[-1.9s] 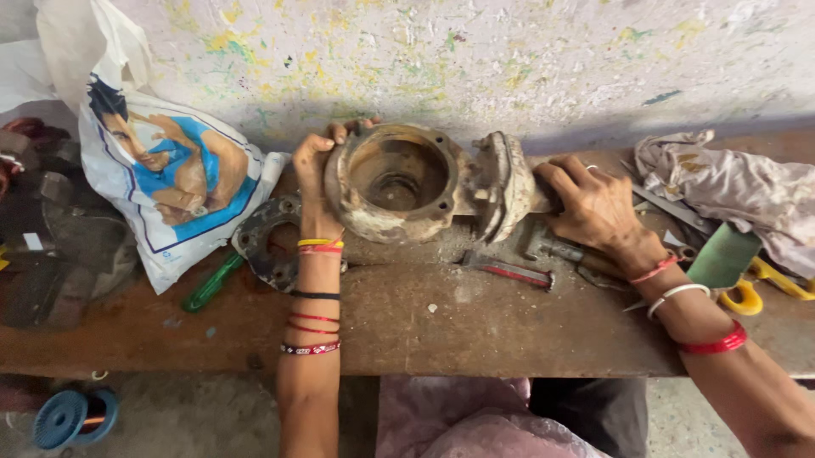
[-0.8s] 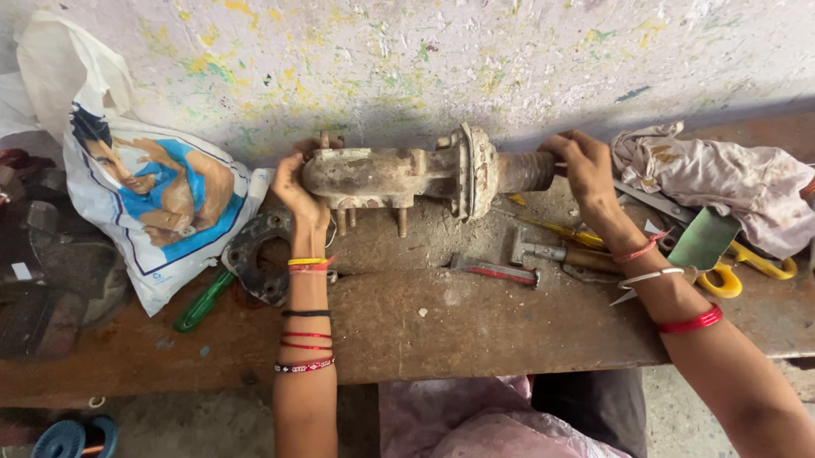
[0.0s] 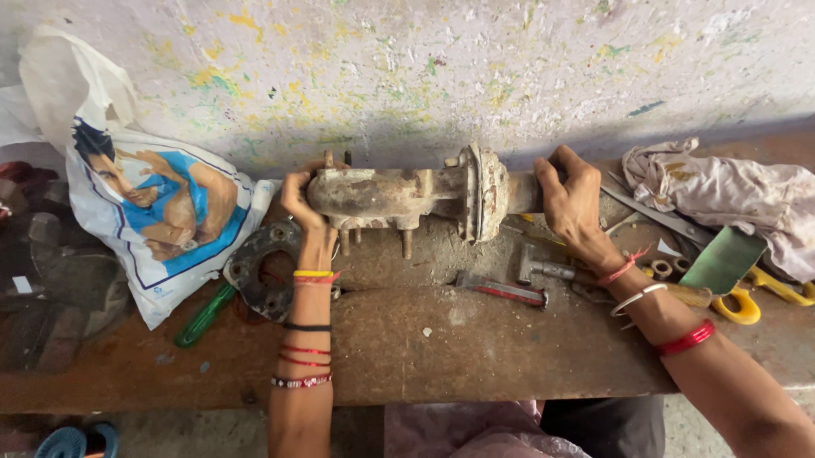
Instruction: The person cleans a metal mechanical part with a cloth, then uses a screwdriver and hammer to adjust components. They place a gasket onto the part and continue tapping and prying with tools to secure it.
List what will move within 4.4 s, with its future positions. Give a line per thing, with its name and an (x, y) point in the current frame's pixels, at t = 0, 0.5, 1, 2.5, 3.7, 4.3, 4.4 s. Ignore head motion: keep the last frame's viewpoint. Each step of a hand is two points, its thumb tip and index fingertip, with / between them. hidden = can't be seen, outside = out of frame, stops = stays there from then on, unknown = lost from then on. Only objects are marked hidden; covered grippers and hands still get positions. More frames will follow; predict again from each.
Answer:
metal pump housing with threaded pipe: (420, 195) (432, 199) (434, 210) stops
yellow and black screwdriver: (576, 258) (576, 258) (576, 258) (565, 241) (545, 181) (570, 208) (562, 214)
left hand: (299, 175)/(320, 164) (310, 170)/(334, 169) (320, 183)/(337, 182) (323, 191)/(339, 188) stops
right hand: (540, 158)/(547, 175) (549, 162)/(547, 176) (553, 162)/(553, 174) (560, 258)/(576, 246) (561, 180)/(529, 163) (557, 208)/(540, 193) (562, 220)/(547, 208)

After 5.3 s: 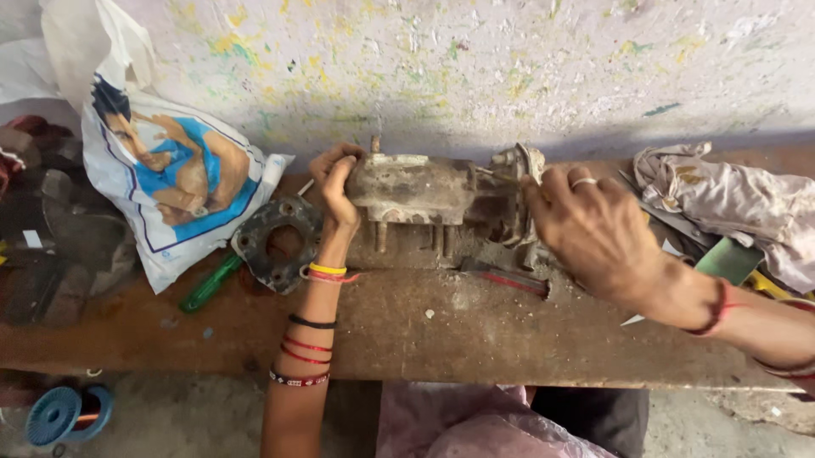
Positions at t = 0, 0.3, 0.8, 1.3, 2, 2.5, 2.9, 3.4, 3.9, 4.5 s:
metal pump housing with threaded pipe: (455, 191) (455, 197) (453, 199) (455, 198) (455, 195) (460, 175) (464, 169) (464, 174) (460, 167) (460, 174)
yellow and black screwdriver: (573, 197) (604, 186) (596, 156) (614, 216) (603, 221) (628, 189) (625, 191) (630, 188) (622, 180) (619, 172)
left hand: (349, 161)/(363, 162) (346, 165)/(363, 163) (342, 170)/(359, 166) (345, 168)/(360, 168) (343, 164)/(360, 166) (356, 133)/(369, 135) (355, 128)/(369, 126) (355, 131)/(369, 128) (353, 130)/(364, 128) (354, 136)/(367, 136)
right hand: (570, 193)/(534, 172) (605, 203)/(597, 179) (574, 165)/(594, 142) (584, 212)/(623, 193) (589, 226)/(619, 205) (624, 198)/(654, 176) (648, 191)/(637, 175) (626, 188)/(646, 173) (611, 187)/(620, 186) (605, 179)/(619, 166)

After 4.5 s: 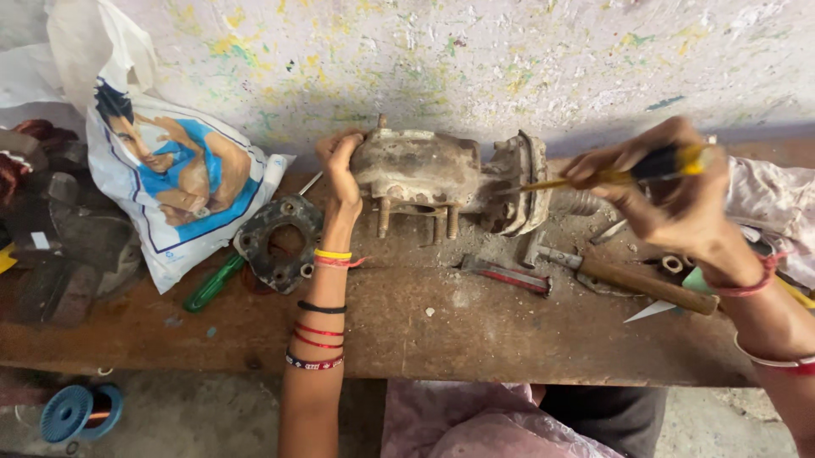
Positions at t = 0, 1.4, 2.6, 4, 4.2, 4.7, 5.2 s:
yellow and black screwdriver: (616, 173) (632, 168) (525, 223) (573, 126) (586, 135) (563, 149) (570, 126)
right hand: (602, 180)/(616, 167) (610, 171)/(646, 142) (543, 234)/(517, 205) (570, 119)/(582, 107) (553, 130)/(566, 120) (528, 152)/(556, 118) (557, 132)/(588, 109)

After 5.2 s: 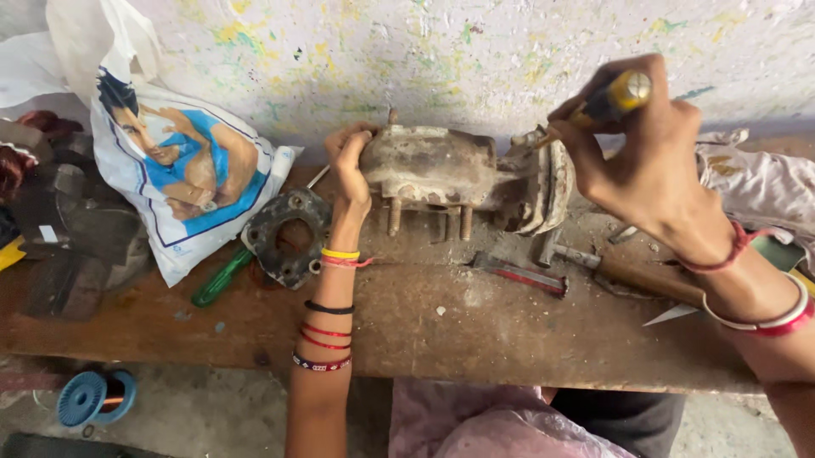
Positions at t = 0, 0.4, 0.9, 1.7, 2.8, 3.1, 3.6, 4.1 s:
metal pump housing with threaded pipe: (478, 172) (475, 177) (473, 175) (468, 185) (465, 194) stops
yellow and black screwdriver: (587, 114) (584, 129) (587, 122) (600, 161) (585, 142) (589, 150) (618, 106) (596, 108)
left hand: (364, 135)/(378, 135) (363, 141)/(376, 140) (360, 140)/(374, 142) (353, 149)/(370, 145) (352, 168)/(374, 165) stops
right hand: (573, 121)/(607, 96) (555, 127)/(596, 96) (577, 127)/(583, 116) (582, 154)/(580, 152) (560, 147)/(569, 135) (562, 154)/(578, 141) (592, 117)/(608, 95) (567, 105)/(591, 84)

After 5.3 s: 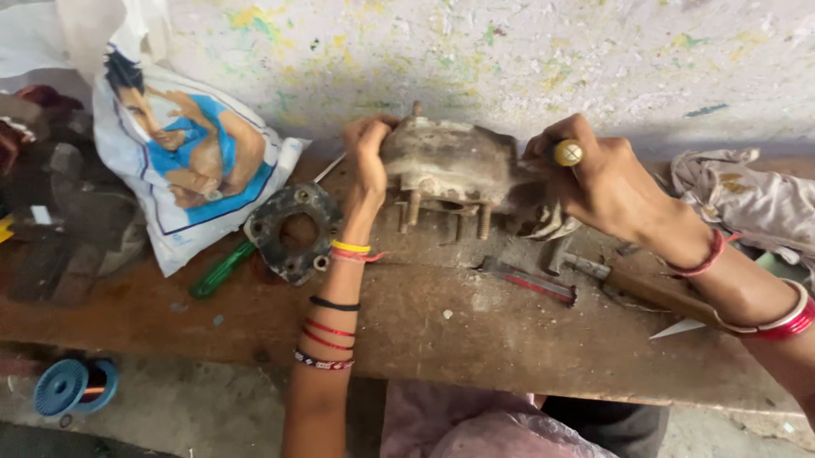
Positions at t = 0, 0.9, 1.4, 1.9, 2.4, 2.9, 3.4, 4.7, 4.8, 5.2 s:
yellow and black screwdriver: (554, 154) (599, 133) (555, 132) (608, 133) (613, 148) (636, 117) (662, 126) (674, 135) (692, 100) (698, 98)
left hand: (386, 130)/(401, 131) (399, 119)/(405, 137) (398, 114)/(408, 131) (397, 120)/(411, 132) (396, 121)/(411, 131) (396, 121)/(412, 133) (394, 122)/(410, 127) (393, 125)/(409, 131) stops
right hand: (565, 168)/(559, 133) (575, 141)/(590, 115) (566, 149)/(575, 123) (580, 126)/(597, 103) (609, 160)/(628, 143) (618, 138)/(619, 130) (627, 136)/(655, 110) (651, 132)/(688, 119) (660, 105)/(691, 91) (661, 101)/(696, 79)

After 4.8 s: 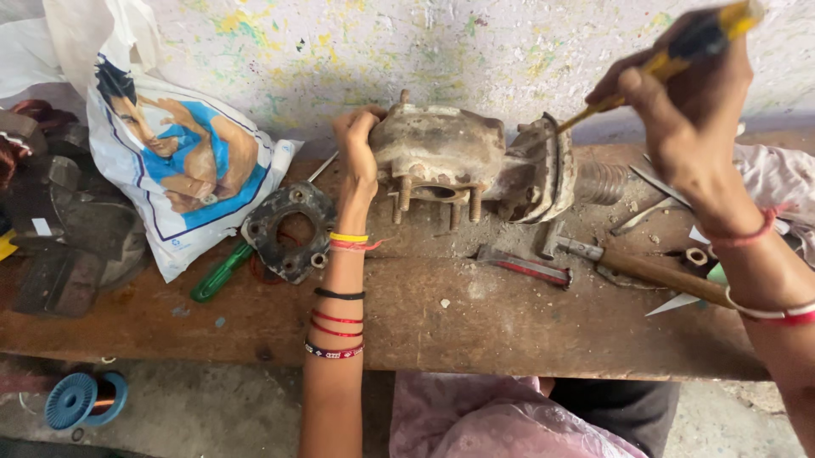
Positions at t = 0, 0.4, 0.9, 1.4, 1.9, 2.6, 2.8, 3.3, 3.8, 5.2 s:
yellow and black screwdriver: (660, 66) (667, 65) (664, 76) (676, 92) (683, 116) (703, 125) (700, 130) (683, 140) hidden (708, 184)
left hand: (370, 116)/(387, 119) (368, 121)/(385, 120) (366, 122)/(382, 121) (369, 127)/(385, 126) (369, 126)/(384, 127) (364, 127)/(379, 129) (364, 127)/(379, 128) (363, 126)/(378, 128) (367, 127)/(384, 126) (364, 136)/(374, 135)
right hand: (629, 74)/(658, 58) (631, 71)/(663, 47) (636, 77)/(668, 60) (646, 97)/(678, 84) (648, 114)/(675, 99) (677, 127)/(714, 113) (671, 127)/(706, 113) (672, 139)/(682, 141) (590, 215)/(598, 130) (571, 184)/(570, 138)

